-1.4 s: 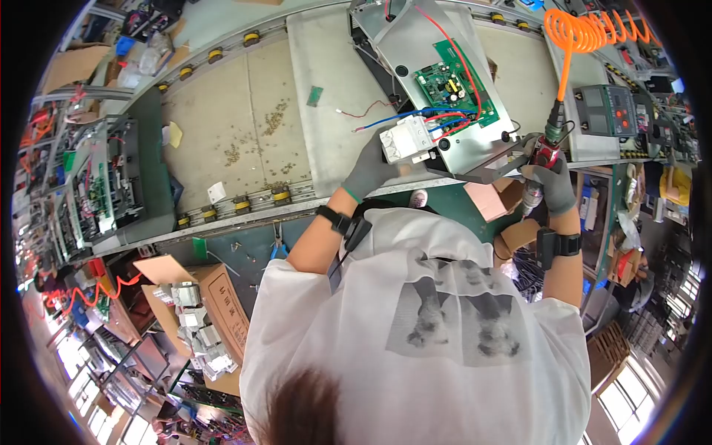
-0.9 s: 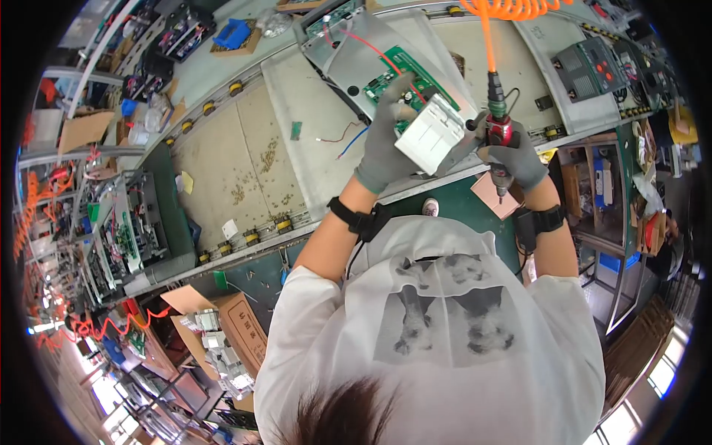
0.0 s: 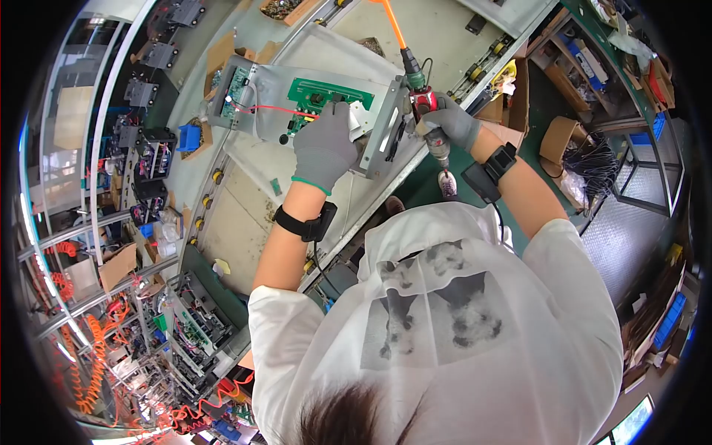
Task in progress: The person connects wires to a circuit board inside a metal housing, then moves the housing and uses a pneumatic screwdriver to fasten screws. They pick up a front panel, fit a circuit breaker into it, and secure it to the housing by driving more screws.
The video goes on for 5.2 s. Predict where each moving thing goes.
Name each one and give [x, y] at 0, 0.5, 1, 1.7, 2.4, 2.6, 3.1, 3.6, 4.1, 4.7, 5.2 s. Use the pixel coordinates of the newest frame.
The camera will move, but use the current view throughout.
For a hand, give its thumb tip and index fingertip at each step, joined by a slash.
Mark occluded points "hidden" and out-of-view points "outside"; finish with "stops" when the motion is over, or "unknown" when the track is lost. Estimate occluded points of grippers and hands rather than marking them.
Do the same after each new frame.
white circuit breaker: [357, 119] [364, 114] [361, 116] [373, 121] [381, 128] stops
red pneumatic screwdriver: [426, 109] [422, 107] [420, 105] [420, 108] [464, 119] [430, 169] [334, 244] [344, 234] [374, 242] [411, 228] [434, 219]
gray metal housing with circuit board: [311, 109] [312, 110] [314, 113] [316, 114] [326, 118] stops
left hand: [354, 142]/[342, 114] [358, 129]/[356, 106] [377, 134]/[356, 108] [370, 167]/[355, 111] [377, 169]/[343, 129] [426, 218]/[378, 151] [337, 253]/[332, 240] [303, 244]/[294, 241] [309, 242]/[301, 241] [298, 250]/[296, 246] [274, 256]/[273, 250]
right hand: [421, 122]/[411, 109] [416, 118]/[411, 106] [414, 118]/[406, 104] [400, 124]/[412, 87] [445, 127]/[444, 108] [449, 155]/[423, 123] [317, 268]/[309, 234] [356, 264]/[358, 240] [386, 271]/[381, 241] [425, 261]/[420, 232] [447, 252]/[440, 218]

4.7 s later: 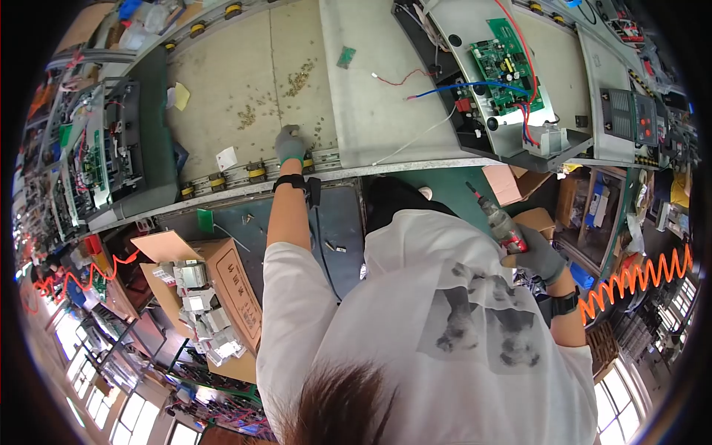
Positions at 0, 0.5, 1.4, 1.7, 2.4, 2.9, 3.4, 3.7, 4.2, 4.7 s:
red pneumatic screwdriver: [504, 228] [522, 236] [544, 275] [539, 274] [536, 246] [528, 221] [519, 200] [521, 198] [522, 196] [533, 193]
gray metal housing with circuit board: [495, 76] [495, 76] [495, 76] [495, 76] [504, 80] [507, 84] [511, 89] [514, 93] [521, 102] [528, 107]
small screw: hidden [333, 138] [552, 226] [552, 231] [551, 206] [546, 184] [541, 177] [545, 175] stops
left hand: [296, 138]/[295, 131] [326, 134]/[330, 126] [564, 217]/[546, 221] [562, 226]/[548, 229] [551, 174]/[553, 134] [536, 169]/[538, 146] [534, 154]/[534, 140] stops
right hand: [505, 266]/[504, 235] [519, 268]/[520, 236] [539, 307]/[539, 284] [535, 305]/[534, 284] [531, 273]/[525, 255] [521, 245]/[519, 232] [510, 230]/[501, 212] [512, 227]/[502, 209] [513, 225]/[505, 206] [524, 219]/[517, 209]

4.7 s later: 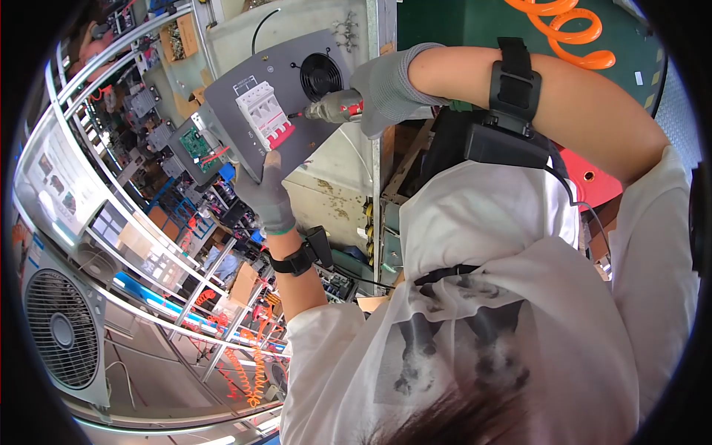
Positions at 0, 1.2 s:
red pneumatic screwdriver: [339, 107] [407, 135]
gray metal housing with circuit board: [254, 113] [227, 147]
left hand: [270, 155]/[261, 143] [314, 193]/[319, 170]
right hand: [380, 130]/[388, 106] [450, 182]/[431, 120]

